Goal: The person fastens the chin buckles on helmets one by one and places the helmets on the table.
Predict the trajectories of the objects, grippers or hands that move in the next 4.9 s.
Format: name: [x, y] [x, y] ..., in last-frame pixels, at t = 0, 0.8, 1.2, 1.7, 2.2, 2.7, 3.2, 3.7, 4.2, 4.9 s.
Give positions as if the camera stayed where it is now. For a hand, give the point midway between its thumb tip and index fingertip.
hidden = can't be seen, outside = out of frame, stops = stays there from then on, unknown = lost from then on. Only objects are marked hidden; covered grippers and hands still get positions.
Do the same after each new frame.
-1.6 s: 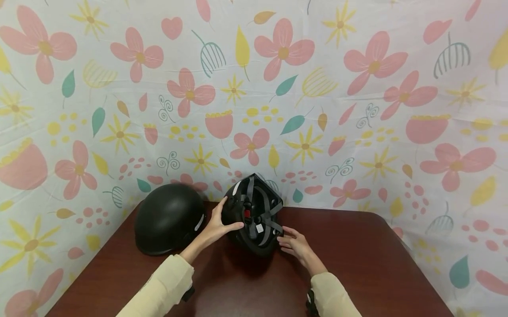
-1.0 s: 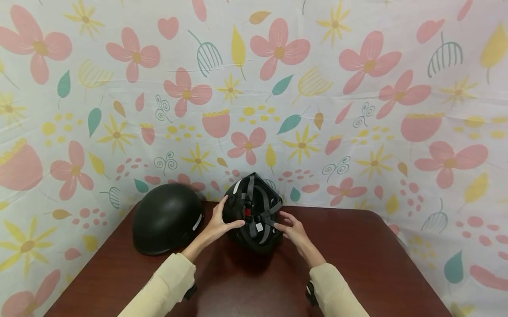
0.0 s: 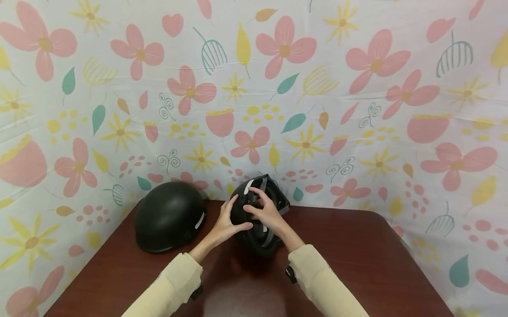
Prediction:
black helmet: [259, 215] [247, 214] [245, 215] [244, 215] [251, 217] [254, 218] [259, 219] [263, 223] [270, 227] [273, 231]
left hand: [253, 208] [253, 201] [258, 200] [254, 197] [251, 198] [247, 205] [248, 211] [250, 217] [251, 221] [256, 222]
right hand: [255, 196] [262, 190] [269, 191] [272, 193] [283, 197] [289, 199] [296, 201] [294, 200] [298, 204] [300, 210]

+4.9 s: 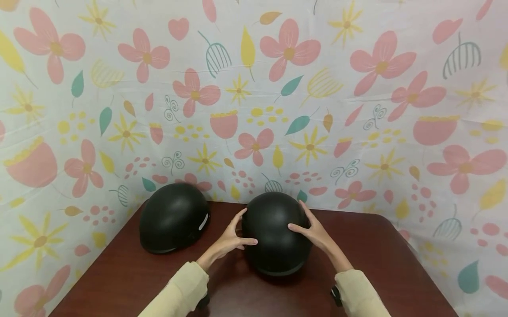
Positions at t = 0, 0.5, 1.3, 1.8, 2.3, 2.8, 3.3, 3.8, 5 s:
black helmet: [174, 217] [174, 217] [174, 217] [174, 217] [174, 217] [174, 217] [174, 217] [179, 220] [196, 230]
left hand: [259, 224] [266, 224] [259, 222] [237, 209] [194, 190] [169, 196] [169, 205] [175, 209] [180, 215]
right hand: [304, 212] [306, 218] [307, 213] [291, 205] [263, 198] [239, 206] [233, 213] [230, 215] [225, 215]

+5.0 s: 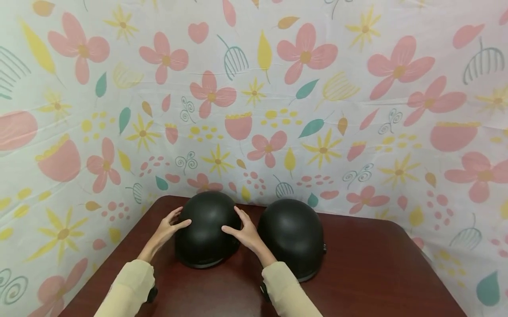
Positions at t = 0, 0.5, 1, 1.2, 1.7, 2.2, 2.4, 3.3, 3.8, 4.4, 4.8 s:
black helmet: [208, 229] [208, 229] [209, 229] [208, 226] [209, 224] [215, 222] [211, 221] [207, 220] [211, 218] [215, 219] [216, 219]
left hand: [192, 214] [195, 216] [196, 216] [196, 212] [200, 211] [209, 208] [206, 207] [194, 204] [195, 207] [197, 210] [197, 213]
right hand: [237, 216] [236, 216] [238, 219] [240, 219] [244, 217] [242, 208] [241, 209] [236, 205] unknown

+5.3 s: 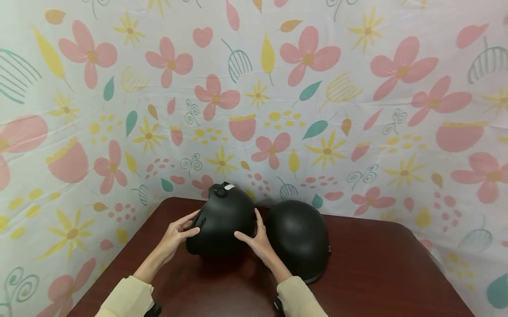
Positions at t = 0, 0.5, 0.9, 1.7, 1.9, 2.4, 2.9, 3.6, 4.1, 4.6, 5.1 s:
left hand: [207, 217] [210, 215] [216, 217] [229, 231] [231, 235] [234, 237] [235, 240] [236, 252] [236, 255] [235, 253] [226, 238]
right hand: [254, 219] [256, 218] [254, 211] [254, 204] [253, 204] [255, 206] [260, 212] [261, 223] [260, 226] [259, 225] [259, 218]

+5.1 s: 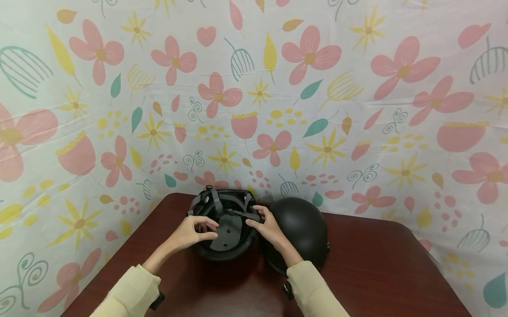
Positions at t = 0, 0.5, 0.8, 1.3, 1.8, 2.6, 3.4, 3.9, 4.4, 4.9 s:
left hand: [226, 232] [202, 209] [193, 208] [196, 218] [198, 221] [200, 222] [200, 213] [205, 205] [205, 201] [214, 201]
right hand: [259, 213] [252, 206] [244, 202] [233, 204] [225, 205] [221, 211] [227, 210] [235, 211] [230, 214] [236, 213]

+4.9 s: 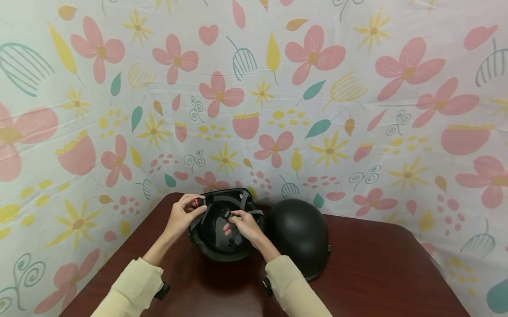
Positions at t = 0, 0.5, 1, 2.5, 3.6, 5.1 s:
left hand: [214, 202] [224, 211] [226, 218] [230, 223] [221, 219] [208, 221]
right hand: [236, 214] [234, 215] [233, 218] [233, 223] [251, 210] [260, 216]

